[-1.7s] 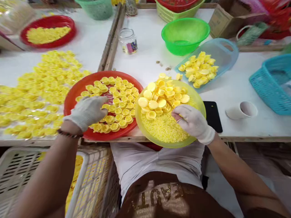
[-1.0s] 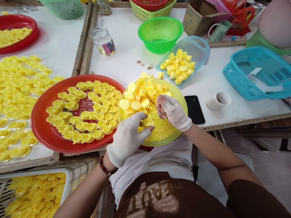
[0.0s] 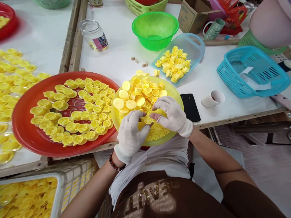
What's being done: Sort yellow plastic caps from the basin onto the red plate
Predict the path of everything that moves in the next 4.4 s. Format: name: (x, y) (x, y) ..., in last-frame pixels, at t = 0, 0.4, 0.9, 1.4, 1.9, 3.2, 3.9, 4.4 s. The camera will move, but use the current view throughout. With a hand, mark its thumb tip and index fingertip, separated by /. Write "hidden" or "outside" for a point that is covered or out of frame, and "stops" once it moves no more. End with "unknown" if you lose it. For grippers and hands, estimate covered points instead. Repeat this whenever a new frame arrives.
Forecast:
yellow plastic cap: (148, 119) (147, 118) (147, 118) (65, 103) hidden hidden hidden hidden
yellow plastic cap: hidden hidden hidden hidden hidden (145, 117) (146, 117) (124, 114)
left hand: (147, 123)/(145, 117) (148, 122)/(144, 116) (148, 122)/(145, 114) (68, 107)/(67, 104) (78, 106)/(80, 110) (143, 122)/(140, 120) (145, 121)/(143, 117) (126, 117)/(124, 110)
right hand: (147, 116)/(154, 114) (155, 112)/(154, 113) (158, 110)/(154, 109) (154, 112)/(152, 111) (140, 134)/(144, 125) (146, 80)/(145, 97) (145, 117)/(148, 115) (153, 112)/(152, 110)

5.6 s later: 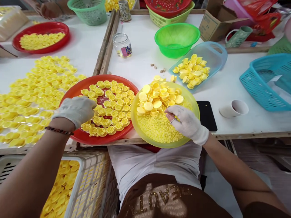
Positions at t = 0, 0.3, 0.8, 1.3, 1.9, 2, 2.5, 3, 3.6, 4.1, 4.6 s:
yellow plastic cap: hidden (149, 107) (163, 119) (167, 118) (164, 117) (164, 116) (164, 119) (165, 124) (167, 119) stops
left hand: (98, 108)/(92, 111) (146, 107)/(145, 107) (158, 120)/(160, 116) (163, 119)/(164, 117) (161, 116)/(162, 114) (161, 116)/(162, 114) (166, 124)/(164, 117) (158, 120)/(158, 119) (167, 124)/(164, 118) (168, 123)/(163, 118) (168, 123)/(164, 115)
right hand: (168, 115)/(165, 115) (156, 131)/(160, 127) (175, 94)/(176, 107) (183, 90)/(178, 103) (165, 112)/(166, 115) (169, 109)/(168, 110) (166, 113)/(166, 116) (169, 105)/(169, 109) (172, 98)/(170, 102) (169, 105)/(167, 105) (169, 107)/(167, 104)

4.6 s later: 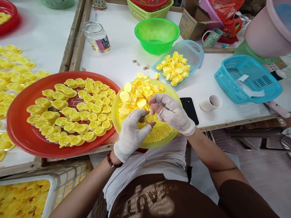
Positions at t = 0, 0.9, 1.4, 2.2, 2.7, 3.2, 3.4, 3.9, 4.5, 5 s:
yellow plastic cap: (150, 118) (72, 101) hidden hidden hidden hidden hidden hidden hidden hidden
left hand: (152, 123)/(148, 116) (68, 105)/(72, 98) (64, 105)/(76, 102) (125, 114)/(125, 113) (139, 119)/(143, 116) (144, 116)/(145, 114) (140, 114)/(140, 108) (144, 117)/(145, 112) (145, 123)/(146, 114) (141, 119)/(138, 111)
right hand: (151, 107)/(149, 104) (153, 116)/(151, 113) (153, 115)/(151, 112) (144, 132)/(148, 126) (154, 96)/(156, 108) (165, 86)/(159, 101) (152, 104)/(155, 110) (153, 106)/(152, 108) (149, 115)/(148, 116) (152, 119)/(151, 120)

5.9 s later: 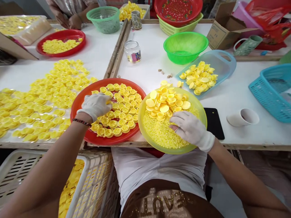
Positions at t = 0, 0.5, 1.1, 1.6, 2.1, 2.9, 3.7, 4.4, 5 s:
yellow plastic cap: hidden hidden hidden (172, 120) (170, 124) (109, 97) (108, 100) hidden hidden
left hand: (111, 104)/(110, 103) (165, 110)/(164, 110) (171, 120)/(167, 126) (167, 118)/(165, 125) (168, 128)/(169, 117) (111, 98)/(110, 94) (111, 101)/(108, 99) (140, 103)/(140, 104) (162, 115)/(160, 116)
right hand: (170, 127)/(170, 125) (169, 120)/(172, 124) (189, 93)/(183, 103) (175, 117)/(177, 119) (175, 118)/(175, 120) (173, 121)/(172, 119) (173, 121)/(172, 120) (162, 134)/(168, 133) (185, 101)/(186, 108)

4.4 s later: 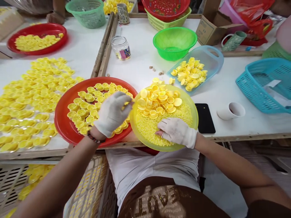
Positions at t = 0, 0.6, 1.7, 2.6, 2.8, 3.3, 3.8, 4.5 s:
yellow plastic cap: hidden hidden (161, 124) (162, 122) (161, 124) (95, 93) (90, 100) hidden
left hand: (131, 102)/(132, 103) (154, 114)/(152, 115) (159, 127)/(158, 123) (161, 126)/(160, 119) (162, 128)/(161, 121) (101, 98)/(99, 92) (90, 103)/(91, 98) (91, 105)/(91, 102)
right hand: (156, 132)/(162, 131) (177, 99)/(178, 106) (173, 93)/(167, 107) (168, 113)/(171, 117) (170, 114)/(171, 116) (167, 118)/(166, 117) stops

